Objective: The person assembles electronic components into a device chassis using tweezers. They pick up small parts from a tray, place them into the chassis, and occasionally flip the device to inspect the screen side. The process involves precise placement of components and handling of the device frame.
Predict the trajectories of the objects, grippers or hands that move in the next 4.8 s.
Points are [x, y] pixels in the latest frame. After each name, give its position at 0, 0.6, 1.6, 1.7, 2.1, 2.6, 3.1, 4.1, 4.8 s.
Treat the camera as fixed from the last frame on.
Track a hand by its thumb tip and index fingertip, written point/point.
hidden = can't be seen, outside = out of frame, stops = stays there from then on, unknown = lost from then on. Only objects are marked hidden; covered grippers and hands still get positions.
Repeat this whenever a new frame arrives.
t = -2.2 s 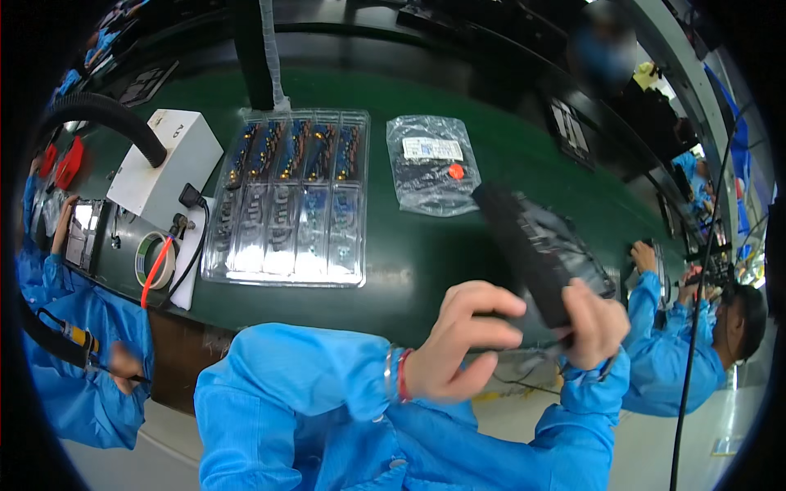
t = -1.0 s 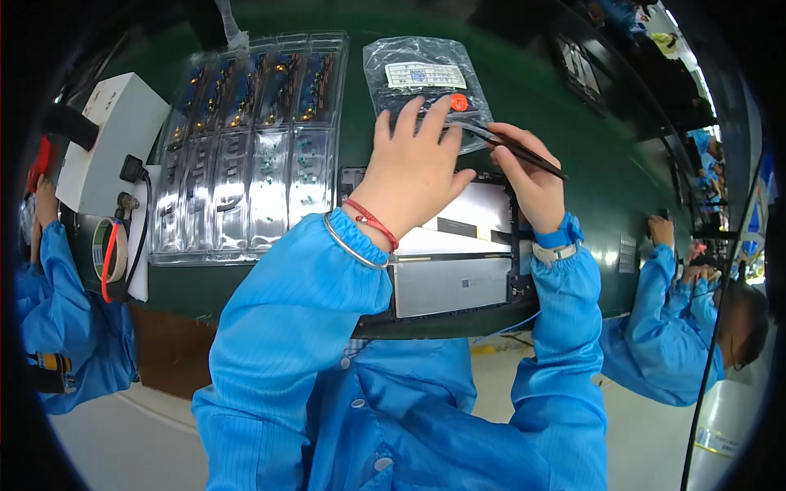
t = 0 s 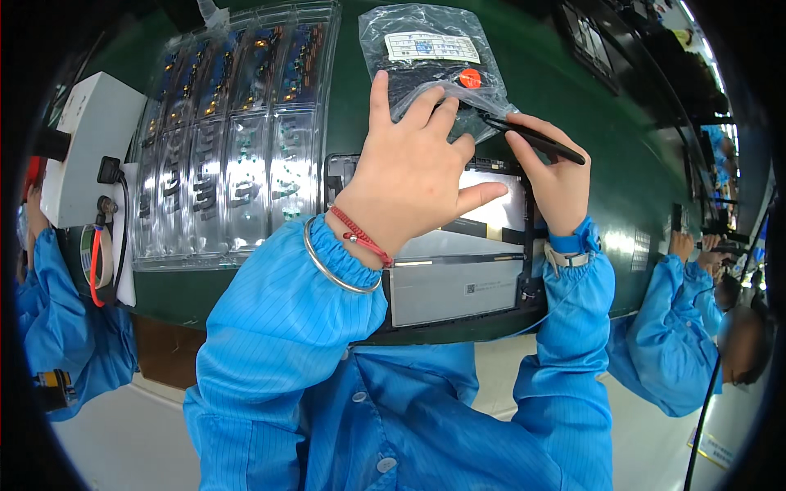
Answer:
black tweezers: [536, 139] [543, 140] [120, 344] [118, 341] [154, 355] [623, 303] [643, 175] [534, 169] [533, 168]
left hand: [488, 185]/[463, 138] [485, 186]/[467, 133] [117, 364]/[113, 348] [115, 364]/[111, 349] [110, 375]/[103, 347] outside [468, 177]/[533, 153] [432, 175]/[458, 155] [431, 173]/[446, 153]
right hand: [513, 136]/[512, 117] [518, 137]/[517, 123] [109, 345]/[107, 344] [109, 344]/[107, 343] [144, 359]/[135, 347] [635, 313]/[635, 284] [634, 170]/[619, 138] [503, 172]/[499, 156] [503, 172]/[500, 151]

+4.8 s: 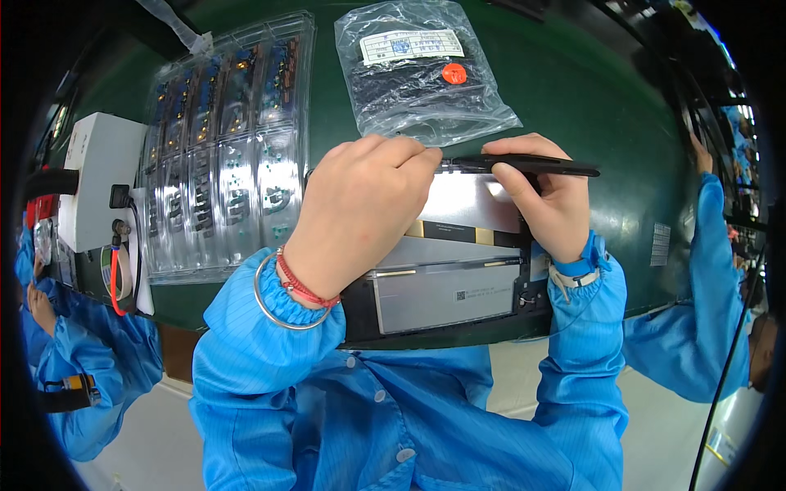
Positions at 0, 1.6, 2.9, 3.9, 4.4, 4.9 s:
black tweezers: [528, 164] [530, 168] [577, 283] [541, 313] [497, 346] [431, 432]
black flex cable with small circuit board: hidden hidden hidden [67, 113] [417, 325] [438, 369]
right hand: [495, 171]/[491, 148] [496, 174]/[488, 149] [560, 276]/[554, 269] [508, 337]/[487, 325] [405, 343]/[393, 316] [409, 387]/[407, 387]

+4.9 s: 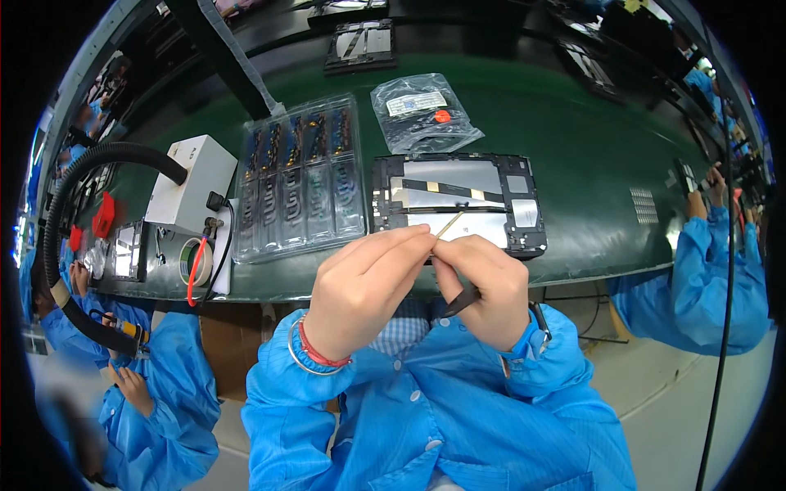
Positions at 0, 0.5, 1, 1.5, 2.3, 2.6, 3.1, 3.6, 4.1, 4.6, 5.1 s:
black tweezers: [462, 301] [455, 332] [444, 327] [477, 295] [485, 315] [495, 308] [556, 270] [481, 189] [470, 204] [471, 210] [557, 174]
black flex cable with small circuit board: [450, 226] [400, 297] [392, 297] [426, 274] [449, 259] [456, 254] [454, 202] [451, 167] [449, 167] [450, 168] [496, 177]
left hand: [416, 255]/[422, 237] [262, 337]/[260, 333] [303, 321]/[299, 301] [406, 276]/[412, 254] [312, 234]/[310, 228] [308, 204]/[308, 201] [421, 170]/[422, 161] [442, 179]/[438, 154] [441, 185]/[441, 147] [442, 180]/[448, 140] [437, 192]/[466, 157]
right hand: [439, 263]/[435, 245] [421, 332]/[414, 320] [407, 338]/[403, 324] [421, 288]/[423, 263] [431, 292]/[433, 272] [444, 285]/[445, 269] [511, 240]/[511, 219] [475, 176]/[466, 163] [476, 182]/[462, 166] [472, 196]/[460, 172] [537, 182]/[531, 163]

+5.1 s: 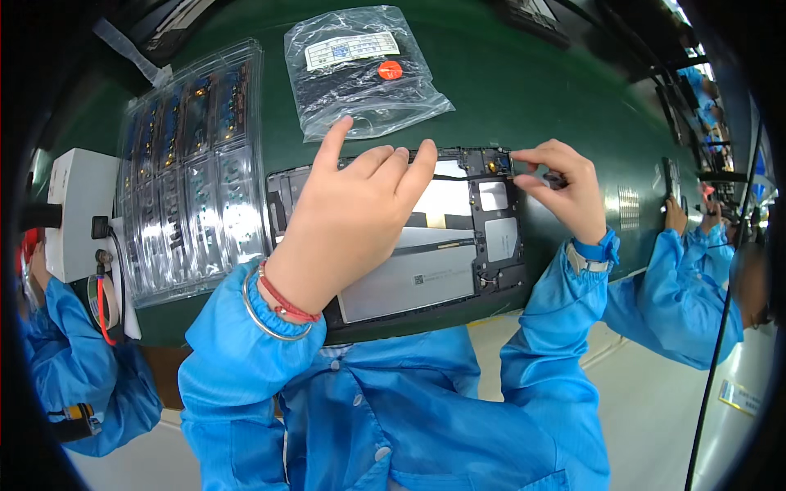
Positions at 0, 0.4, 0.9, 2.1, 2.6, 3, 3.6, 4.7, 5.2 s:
tablet chassis with screen: [403, 236] [403, 236] [403, 236] [403, 236] [389, 239] [389, 269] [645, 431] [633, 322] [506, 393]
black tweezers: [553, 179] [553, 175] [537, 174] [561, 173] [427, 192] [451, 220] hidden hidden [663, 381]
black flex cable with small circuit board: [467, 177] [457, 170] [453, 173] [447, 172] [415, 169] [427, 198] hidden hidden hidden
left hand: [376, 198]/[426, 148] [355, 204]/[402, 167] [362, 197]/[396, 178] [354, 382]/[393, 381] [371, 354]/[402, 318] [376, 360]/[399, 336] [542, 383]/[601, 369] [522, 362]/[579, 352] [469, 460]/[507, 459]
right hand: [521, 183]/[518, 155] [518, 176]/[524, 165] [512, 171]/[510, 153] [537, 153]/[531, 128] [439, 181]/[416, 158] [452, 212]/[423, 183] [589, 243]/[612, 162] [636, 345]/[658, 354] [600, 403]/[599, 416]

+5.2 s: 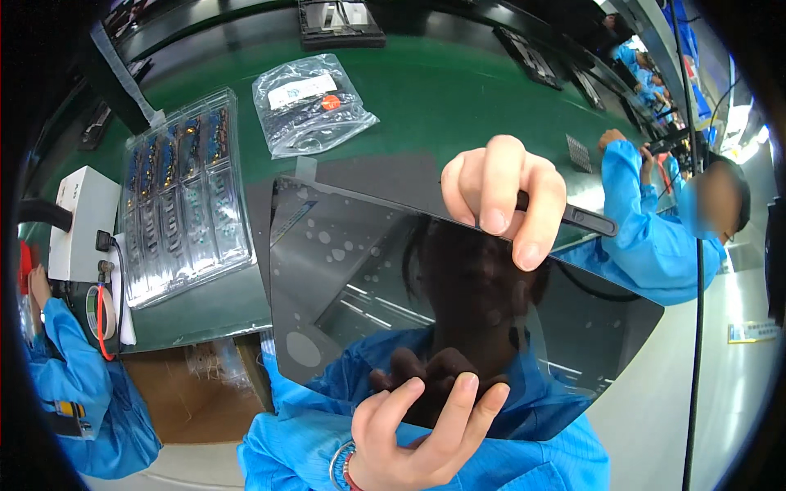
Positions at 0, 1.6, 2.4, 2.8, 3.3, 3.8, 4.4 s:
tablet chassis with screen: [454, 307] [445, 308] [331, 223] [341, 229] stops
black tweezers: [567, 215] [570, 209] [352, 128] [356, 148] [379, 162] [411, 127] [395, 143]
black flex cable with small circuit board: hidden hidden [327, 171] [327, 171] [345, 175] [370, 174] [370, 174]
left hand: [450, 406]/[486, 390] [449, 402]/[489, 391] [385, 256]/[389, 236] [400, 339]/[419, 342] [329, 171]/[331, 156] [336, 202]/[349, 182] [339, 214]/[355, 185]
right hand: [520, 256]/[525, 268] [521, 246]/[555, 196] [346, 136]/[345, 124] [347, 156]/[344, 146] [361, 169]/[350, 158] [414, 103]/[384, 127] [368, 161]/[364, 148]

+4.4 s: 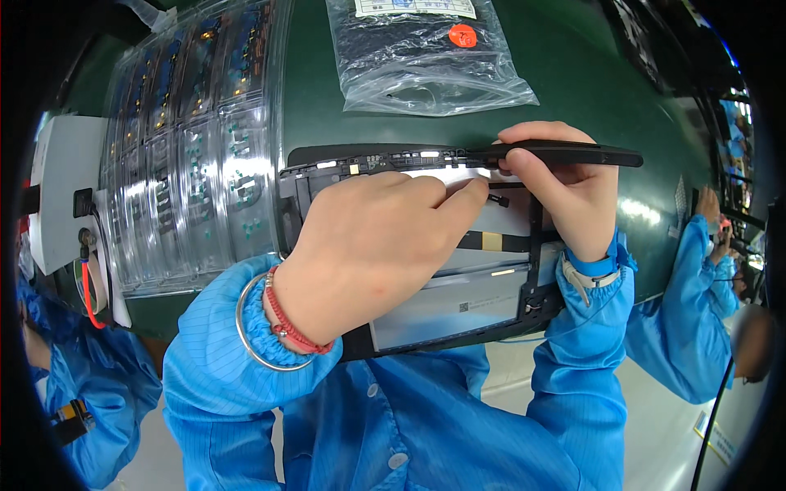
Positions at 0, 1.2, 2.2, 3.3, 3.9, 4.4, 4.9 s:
black tweezers: [555, 153] [146, 414] [149, 443] [597, 156] [606, 155] [556, 150] [549, 168]
left hand: [435, 220]/[473, 188] [125, 373]/[108, 347] [141, 406]/[124, 378] [473, 122]/[484, 109] [450, 111]/[460, 88] [427, 206]/[474, 183] [420, 223]/[467, 194]
right hand: [506, 159]/[503, 133] [139, 408]/[131, 411] [150, 448]/[127, 424] [587, 151]/[561, 108] [602, 152]/[577, 114] [510, 152]/[503, 134] [496, 169]/[492, 147]

